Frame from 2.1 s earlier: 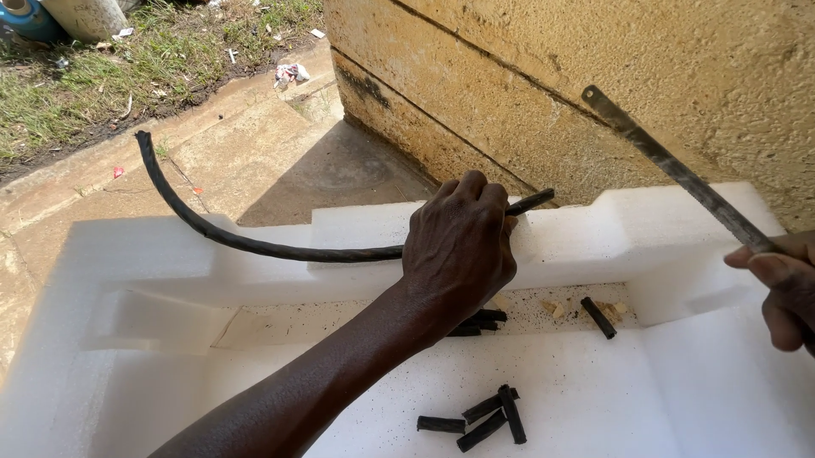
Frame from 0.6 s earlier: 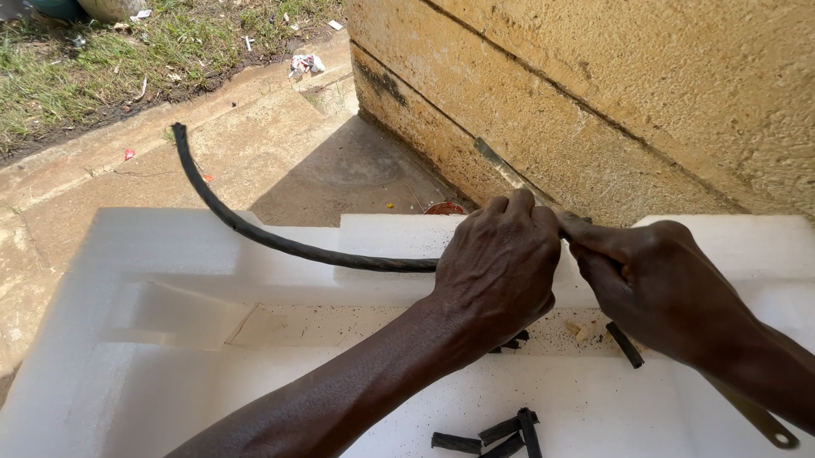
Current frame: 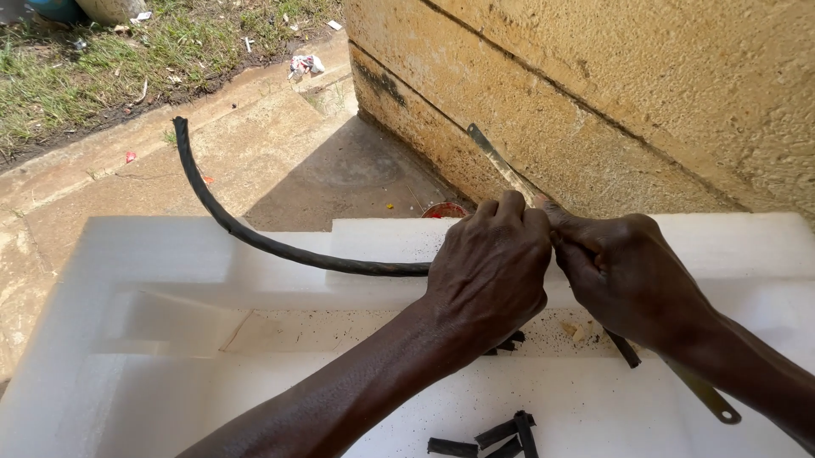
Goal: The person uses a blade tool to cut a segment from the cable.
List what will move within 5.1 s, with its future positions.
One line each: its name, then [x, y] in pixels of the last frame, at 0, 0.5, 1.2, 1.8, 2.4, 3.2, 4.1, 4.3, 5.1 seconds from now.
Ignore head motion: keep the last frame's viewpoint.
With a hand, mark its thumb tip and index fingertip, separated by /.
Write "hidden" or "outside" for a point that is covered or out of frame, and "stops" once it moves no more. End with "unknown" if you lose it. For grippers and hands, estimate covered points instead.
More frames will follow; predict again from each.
hacksaw blade: [567, 232] [565, 232] [566, 253] [572, 260] [577, 269] [558, 257] [586, 286] [563, 262] [564, 263]
long black cable: [318, 261] [317, 258] [303, 259] [306, 257] [307, 254] [315, 260] [324, 257] [326, 260] [338, 245]
left hand: [521, 260]/[526, 244] [521, 255]/[528, 235] [502, 245]/[511, 237] [506, 249]/[517, 229] [504, 241]/[507, 233] [505, 249]/[509, 247] [509, 241]/[517, 229] [504, 254]/[514, 243] [500, 240]/[504, 242]
right hand: [566, 240]/[533, 238] [565, 243]/[568, 271] [576, 268]/[548, 214] [595, 298]/[561, 238] [613, 332]/[582, 264] [575, 282]/[546, 227] [609, 331]/[583, 273] [581, 295]/[553, 244] [575, 276]/[542, 219]

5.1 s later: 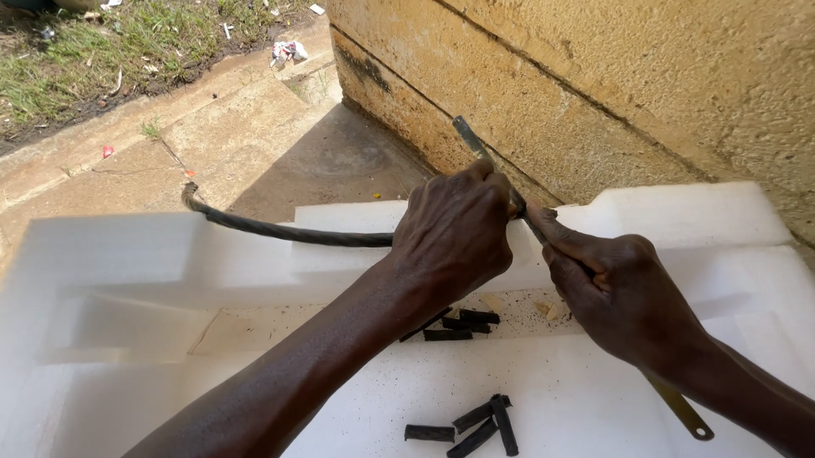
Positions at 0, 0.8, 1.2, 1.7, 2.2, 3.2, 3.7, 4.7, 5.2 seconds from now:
hacksaw blade: [545, 244] [566, 262] [527, 223] [576, 228] [587, 217] [550, 239] [542, 243] [573, 279] [564, 275]
long black cable: [318, 237] [325, 240] [328, 240] [326, 238] [337, 270] [334, 240] [334, 242] [344, 243] [344, 239]
left hand: [482, 225]/[486, 227] [483, 234]/[490, 224] [485, 234]/[488, 221] [514, 208]/[499, 216] [529, 258]/[522, 242] [480, 221]/[481, 227] [481, 229]/[487, 235] [486, 252]/[493, 243] [482, 235]/[490, 232]
right hand: [556, 257]/[522, 202] [580, 288]/[551, 232] [534, 236]/[494, 208] [572, 236]/[544, 172] [573, 245]/[531, 209] [575, 276]/[542, 210] [554, 251]/[511, 204] [612, 343]/[584, 272] [595, 341]/[570, 269]

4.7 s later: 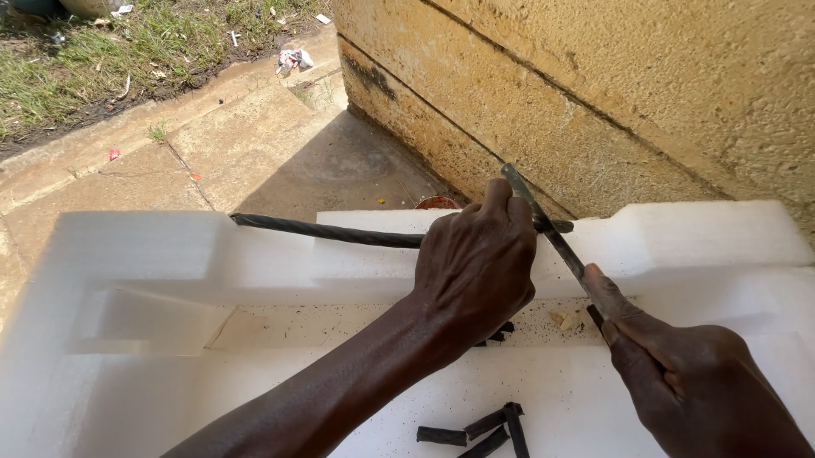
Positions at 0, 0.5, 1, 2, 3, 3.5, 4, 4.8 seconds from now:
hacksaw blade: [583, 277] [574, 273] [573, 261] [667, 224] [524, 318] [520, 355] [494, 388] [506, 387]
long black cable: [363, 237] [363, 233] [366, 227] [376, 191] [303, 450] outside [465, 408] outside
short black cable segment: hidden hidden hidden hidden hidden [529, 330] [489, 352] [465, 325]
left hand: [498, 249]/[507, 241] [495, 233]/[504, 229] [515, 226]/[517, 235] [573, 225]/[590, 192] [503, 362]/[510, 358] [510, 392]/[496, 379] [484, 419]/[462, 409] [449, 381]/[432, 372]
right hand: [620, 340]/[594, 271] [603, 337]/[581, 267] [572, 270]/[549, 211] [629, 226]/[609, 207] [527, 339]/[499, 338] [572, 411]/[533, 328] outside/[501, 376] [559, 449]/[507, 366]

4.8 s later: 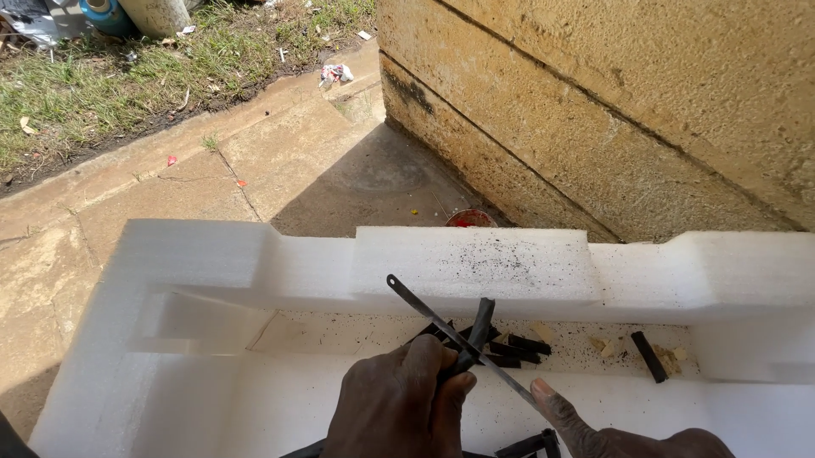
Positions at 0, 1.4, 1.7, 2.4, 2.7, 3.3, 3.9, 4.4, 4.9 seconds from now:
hacksaw blade: [522, 392] [517, 373] [560, 351] [514, 379] [500, 360] [538, 366] [509, 372] [530, 356] [644, 224]
long black cable: [306, 452] [203, 428] [199, 435] [227, 379] [221, 405] [255, 380] [230, 403] [254, 395] [332, 263]
short black cable segment: [481, 324] [491, 341] [492, 341] [478, 327] [492, 342] [520, 375] hidden hidden hidden
left hand: [463, 377]/[448, 367] [478, 372]/[464, 357] [482, 366]/[472, 354] [466, 373]/[467, 357] [519, 394]/[496, 416] [504, 374]/[498, 389] [484, 399]/[483, 382] [515, 376]/[507, 364] [520, 256]/[519, 251]
right hand: outside/[525, 371] [547, 413]/[520, 343] [571, 386]/[544, 307] outside/[525, 372] [563, 442]/[510, 364] [539, 402]/[500, 355] [520, 404]/[542, 423] [515, 379]/[499, 374] [618, 216]/[604, 253]

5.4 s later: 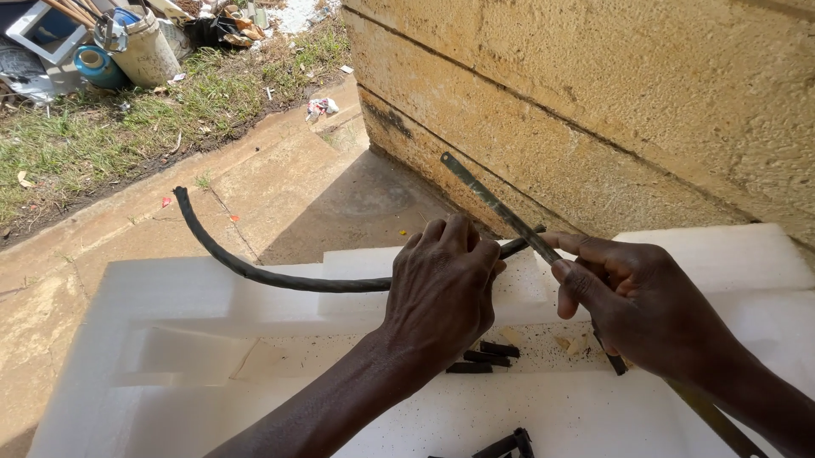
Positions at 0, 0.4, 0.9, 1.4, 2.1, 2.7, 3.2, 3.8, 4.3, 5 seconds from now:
hacksaw blade: [567, 271] [558, 281] [535, 278] [533, 277] [537, 283] [552, 298] [527, 273] [533, 282] [525, 278] [536, 291]
left hand: [496, 259]/[482, 262] [492, 260]/[485, 259] [488, 258]/[480, 256] [480, 256]/[475, 256] [485, 256]/[475, 253] [480, 260]/[473, 250] [484, 269]/[480, 263] [476, 277]/[475, 266] [478, 277]/[479, 265] [472, 263]/[477, 257]
right hand: [556, 266]/[530, 237] [548, 283]/[518, 234] [548, 292]/[516, 245] [546, 292]/[506, 245] [536, 288]/[505, 236] [572, 320]/[529, 263] [524, 270]/[491, 235] [552, 299]/[511, 247] [517, 267]/[482, 249] [543, 294]/[504, 252]

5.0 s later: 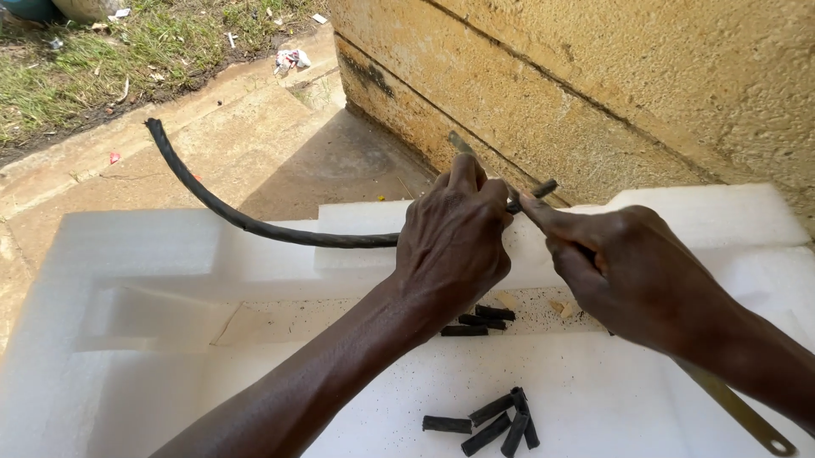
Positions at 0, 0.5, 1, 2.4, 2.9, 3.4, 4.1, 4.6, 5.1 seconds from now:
hacksaw blade: [555, 242] [547, 227] [541, 227] [561, 241] [545, 252] [568, 248] [549, 235] [536, 235] [545, 229]
long black cable: [316, 238] [310, 227] [307, 237] [308, 227] [298, 251] [301, 244] [310, 238] [306, 245] [306, 233]
left hand: [484, 214]/[489, 208] [485, 211]/[486, 213] [474, 222]/[478, 212] [480, 214]/[492, 209] [474, 214]/[479, 215] [472, 229]/[484, 213] [477, 229]/[479, 217] [472, 220]/[475, 212] [471, 228]/[475, 217]
right hand: [564, 244]/[521, 201] [544, 226]/[503, 199] [543, 229]/[502, 216] [594, 289]/[554, 227] [564, 263]/[519, 207] [594, 284]/[540, 223] [571, 257]/[524, 205] [550, 243]/[512, 199] [535, 230]/[505, 204]

